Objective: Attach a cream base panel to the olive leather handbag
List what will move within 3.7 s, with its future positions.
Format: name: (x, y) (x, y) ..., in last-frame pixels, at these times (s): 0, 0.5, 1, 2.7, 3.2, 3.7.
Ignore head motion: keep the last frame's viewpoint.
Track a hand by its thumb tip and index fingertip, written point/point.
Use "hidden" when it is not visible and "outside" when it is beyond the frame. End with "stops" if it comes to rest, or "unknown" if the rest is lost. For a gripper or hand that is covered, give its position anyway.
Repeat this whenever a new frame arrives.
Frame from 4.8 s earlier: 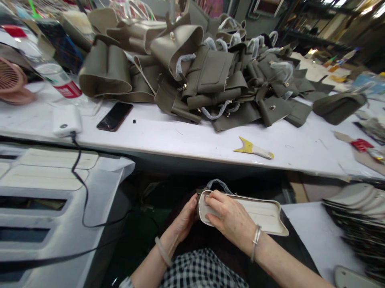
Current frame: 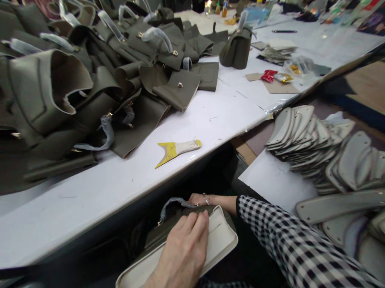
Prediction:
olive leather handbag with cream base panel: (180, 250) (177, 259) (183, 259) (173, 271) (193, 248) (180, 256)
left hand: (203, 230)/(209, 213) (195, 243)/(204, 227) (151, 244)/(162, 232) unknown

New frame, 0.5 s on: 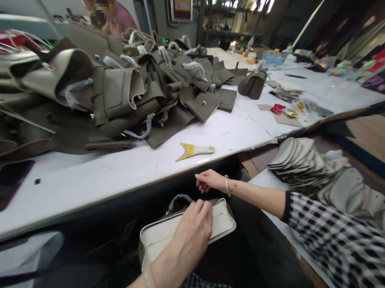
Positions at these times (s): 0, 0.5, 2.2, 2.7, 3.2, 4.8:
olive leather handbag with cream base panel: (185, 230) (190, 233) (182, 237) (196, 232) (188, 229) (184, 227)
left hand: (202, 221)/(209, 213) (172, 210)/(178, 206) unknown
right hand: (194, 177)/(197, 187) (177, 198)/(187, 209) (158, 225)/(152, 218) (146, 233)/(141, 228) (175, 217)/(167, 212) unknown

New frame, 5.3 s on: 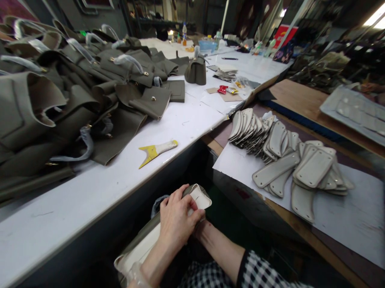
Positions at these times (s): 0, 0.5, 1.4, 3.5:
left hand: (200, 211)/(196, 212) (198, 210)/(194, 209) (172, 242)/(173, 245) (114, 274)/(120, 254)

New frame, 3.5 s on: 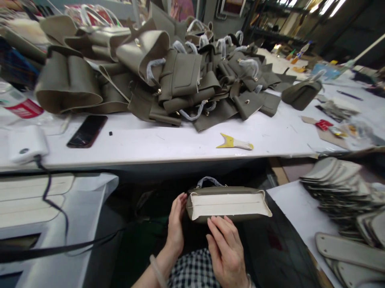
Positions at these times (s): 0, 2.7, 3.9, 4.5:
yellow scraper with wrapped handle: (235, 143) hidden (279, 234) (275, 232)
left hand: (182, 199)/(184, 192) (279, 215)/(275, 221) (273, 210)/(274, 201) (269, 210)/(275, 201)

